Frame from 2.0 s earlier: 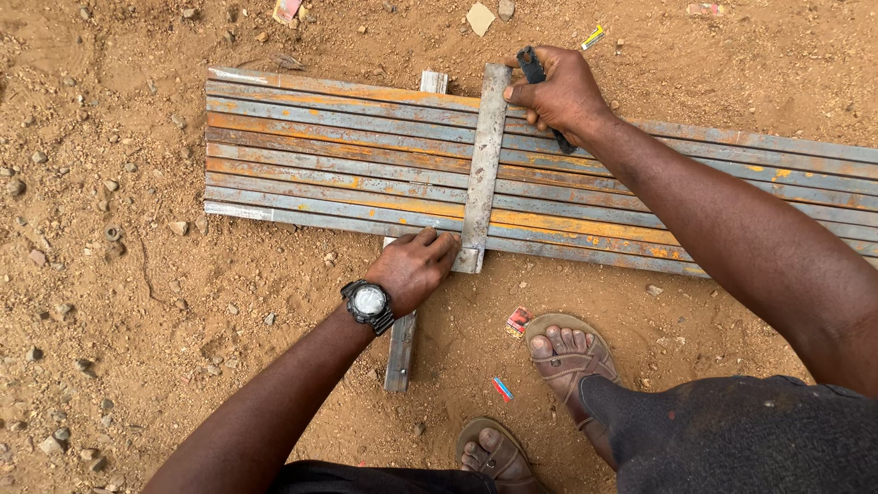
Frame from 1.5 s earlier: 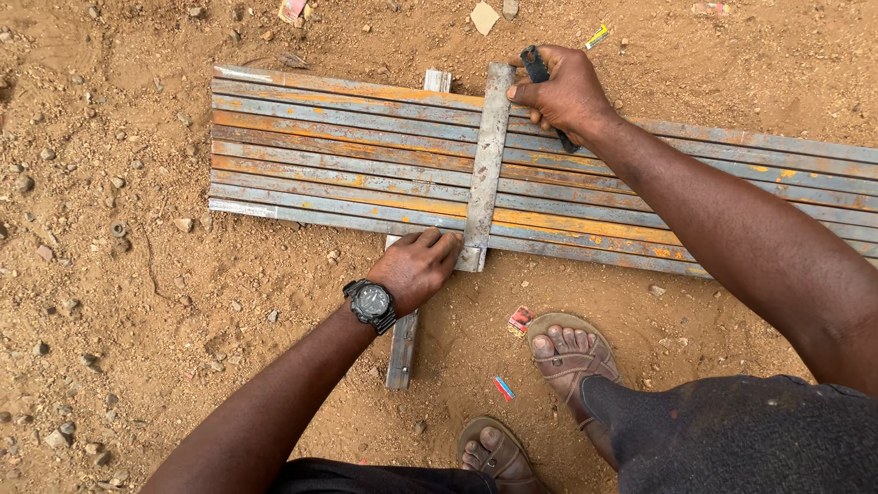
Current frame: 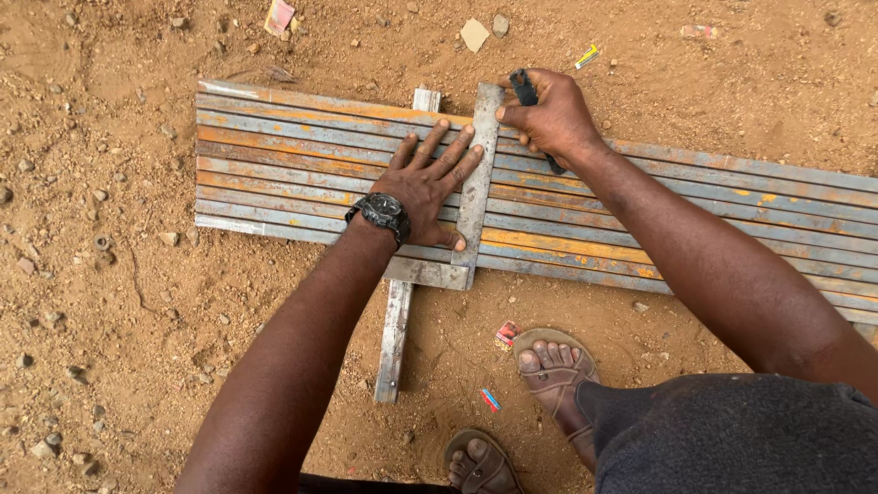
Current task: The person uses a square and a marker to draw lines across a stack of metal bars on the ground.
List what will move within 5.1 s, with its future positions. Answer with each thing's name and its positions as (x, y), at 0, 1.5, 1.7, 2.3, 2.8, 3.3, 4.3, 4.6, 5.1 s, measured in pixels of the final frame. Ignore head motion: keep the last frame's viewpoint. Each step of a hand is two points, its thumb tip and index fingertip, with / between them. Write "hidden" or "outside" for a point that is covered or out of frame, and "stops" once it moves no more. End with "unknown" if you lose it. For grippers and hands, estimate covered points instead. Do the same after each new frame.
dark serrated marking blade: (538, 122) (539, 118) (538, 117) (535, 123) (535, 122) (524, 187) (489, 266) (499, 297) (502, 184)
left hand: (459, 255)/(481, 151) (464, 239)/(480, 142) (464, 239)/(480, 143) (466, 242)/(485, 126) (469, 235)/(482, 126) (469, 235)/(484, 124) (460, 237)/(477, 120) (461, 234)/(476, 116) (455, 235)/(466, 116)
right hand: (500, 115)/(502, 86) (500, 110)/(503, 84) (499, 111)/(502, 87) (497, 115)/(500, 89) (496, 114)/(506, 98) (523, 160)/(532, 129) (489, 236)/(485, 217) (495, 278)/(495, 252) (497, 151)/(507, 121)

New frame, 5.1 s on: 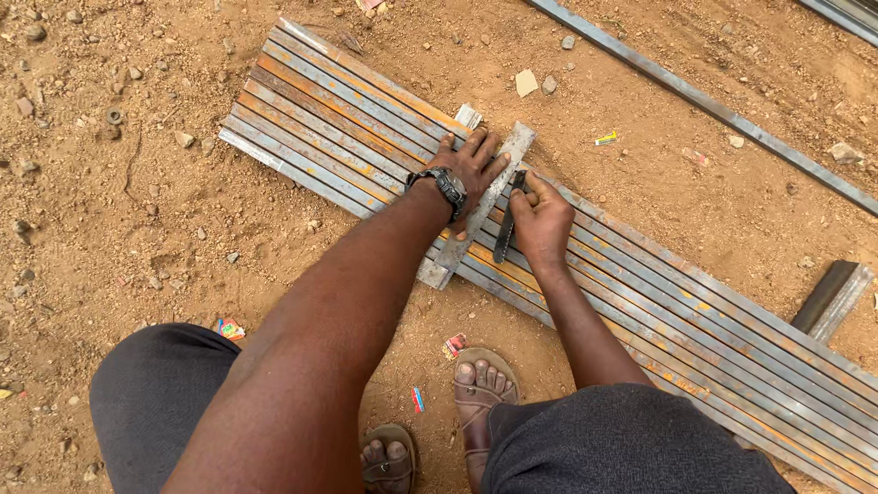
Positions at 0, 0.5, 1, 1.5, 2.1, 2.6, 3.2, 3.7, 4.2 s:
metal try square: (483, 207) (484, 199) (488, 199) (486, 205) (487, 209) (488, 203) (489, 203) (492, 212) (489, 239)
dark serrated marking blade: (508, 218) (463, 273) (502, 235) (486, 236) (474, 296) (500, 215) (458, 306) (544, 310) (533, 360)
left hand: (458, 243)/(507, 153) (457, 236)/(508, 153) (462, 235)/(513, 147) (459, 242)/(509, 160) (463, 242)/(515, 153) (460, 240)/(509, 153) (462, 240)/(511, 155) (465, 231)/(479, 184) (419, 291)/(423, 275)
right hand: (516, 191)/(531, 172) (472, 248)/(478, 228) (512, 212)/(524, 193) (499, 213)/(508, 193) (480, 263)/(489, 244) (509, 189)/(515, 175) (461, 278)/(466, 263) (554, 292)/(568, 268) (538, 344)/(544, 316)

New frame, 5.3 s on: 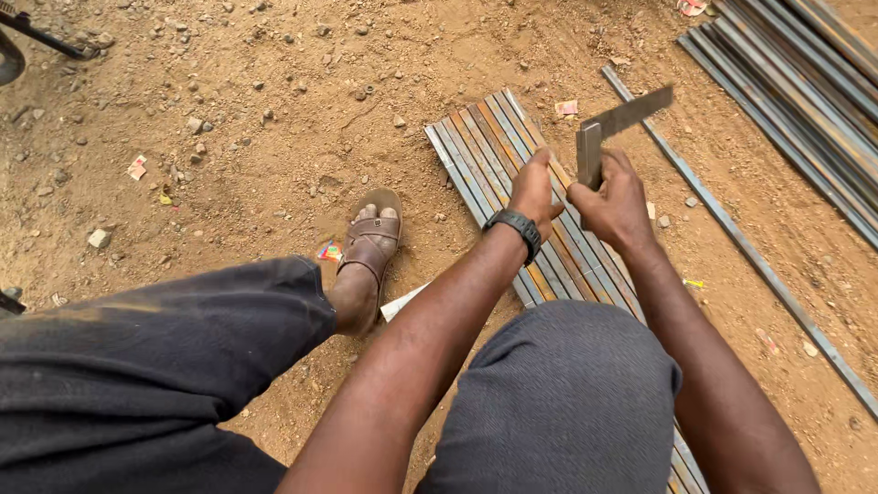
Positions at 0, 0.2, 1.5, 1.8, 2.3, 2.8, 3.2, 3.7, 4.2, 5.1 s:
metal try square: (617, 119) (575, 131) (516, 170) (512, 166) (501, 149) (498, 145) stops
dark serrated marking blade: hidden hidden (447, 220) (439, 202) (439, 195) (437, 193) stops
left hand: (551, 149)/(567, 152) (571, 133)/(594, 141) (465, 207)/(461, 214) (454, 197)/(451, 204) (453, 182)/(454, 190) stops
right hand: (572, 187)/(578, 173) (566, 155)/(569, 145) (466, 238)/(478, 201) (485, 191)/(498, 160) (523, 125)/(550, 103) (526, 121)/(553, 103) (525, 127)/(553, 107) (521, 124)/(552, 102) stops

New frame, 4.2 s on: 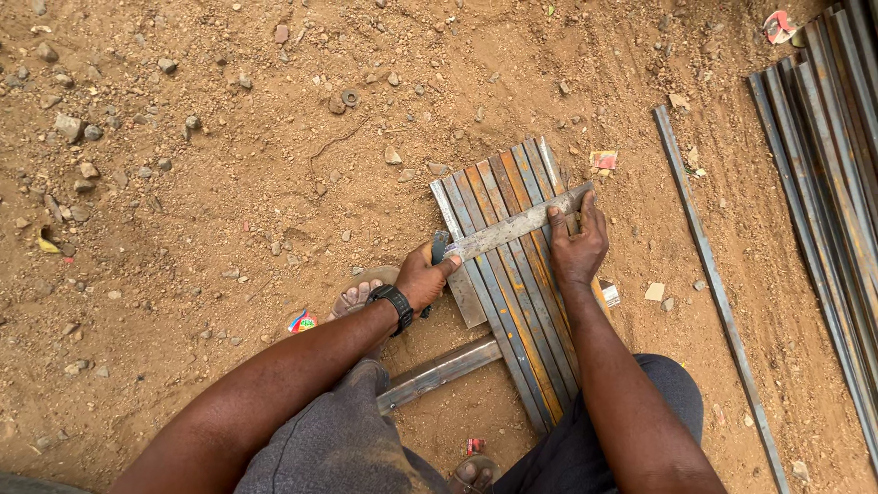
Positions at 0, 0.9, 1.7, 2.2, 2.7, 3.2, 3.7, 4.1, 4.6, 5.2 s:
metal try square: (514, 228) (513, 226) (511, 226) (518, 230) (521, 228) (511, 235) (513, 239) (529, 242) (523, 248) (504, 255)
dark serrated marking blade: (436, 261) (435, 260) (433, 261) (442, 262) (446, 260) (433, 269) (484, 214) (538, 221) (534, 225) (465, 252)
left hand: (458, 259)/(455, 255) (457, 260)/(453, 259) (456, 257)/(453, 257) (460, 261)/(458, 261) (465, 260)/(463, 260) (453, 268)/(440, 257) (487, 217)/(478, 206) (527, 227)/(532, 214) (497, 248)/(523, 222) (437, 253)/(459, 246)
right hand: (550, 211)/(589, 192) (549, 211)/(584, 193) (548, 208)/(584, 194) (559, 214)/(571, 195) (497, 242)/(583, 190) (489, 245)/(574, 196) (483, 252)/(569, 213) (486, 254)/(563, 218) (483, 266)/(564, 225) (479, 267)/(557, 227)

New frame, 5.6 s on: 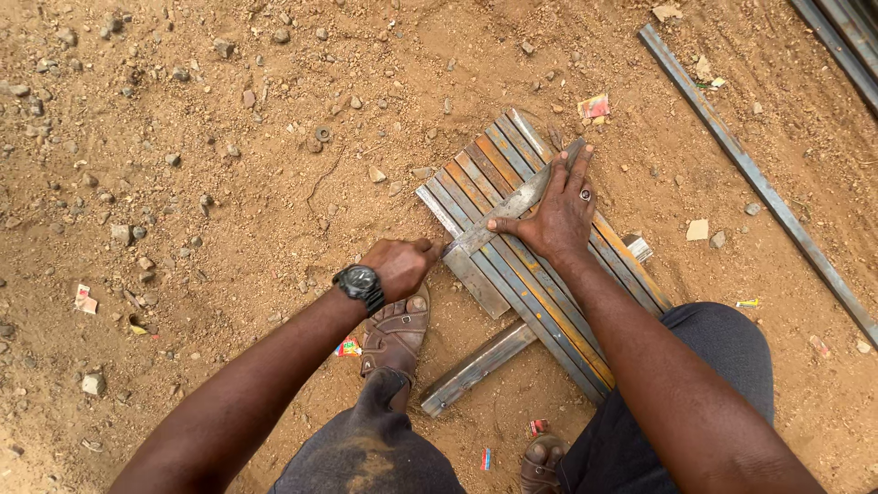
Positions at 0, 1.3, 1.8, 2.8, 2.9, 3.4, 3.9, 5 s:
metal try square: (510, 209) (518, 212) (518, 211) (514, 216) (517, 212) (518, 210) (542, 197) (520, 214)
dark serrated marking blade: (442, 251) (482, 220) (468, 217) hidden hidden (469, 226) (551, 165) (474, 233)
left hand: (427, 254)/(433, 241) (465, 234)/(478, 220) (454, 230)/(466, 214) (466, 238)/(476, 227) (453, 243)/(472, 228) (446, 244)/(463, 221) (528, 187)/(535, 176) (452, 245)/(471, 226)

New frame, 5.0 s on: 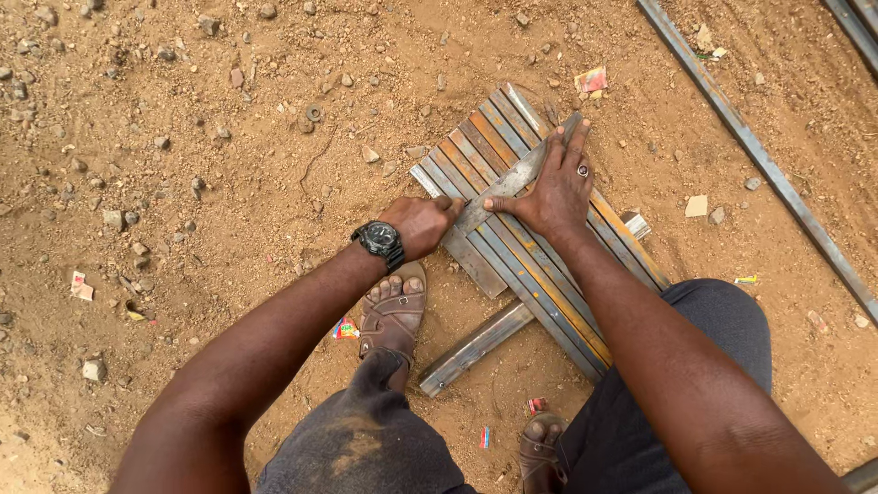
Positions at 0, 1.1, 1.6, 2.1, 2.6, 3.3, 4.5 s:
metal try square: (509, 185) (533, 167) (511, 180) (510, 182) (507, 204) (533, 220) (349, 224)
dark serrated marking blade: (462, 204) (543, 135) (484, 181) (426, 224) (431, 250) (416, 269) hidden
left hand: (439, 217)/(459, 198) (516, 161)/(531, 136) (463, 192)/(477, 177) (447, 229)/(434, 220) (455, 261)/(449, 253) (441, 264)/(443, 262) unknown
right hand: (483, 208)/(564, 127) (495, 204)/(572, 120) (487, 204)/(570, 122) (492, 199)/(571, 117) (514, 211)/(576, 154) (471, 308)/(476, 286) (447, 278)/(445, 275)

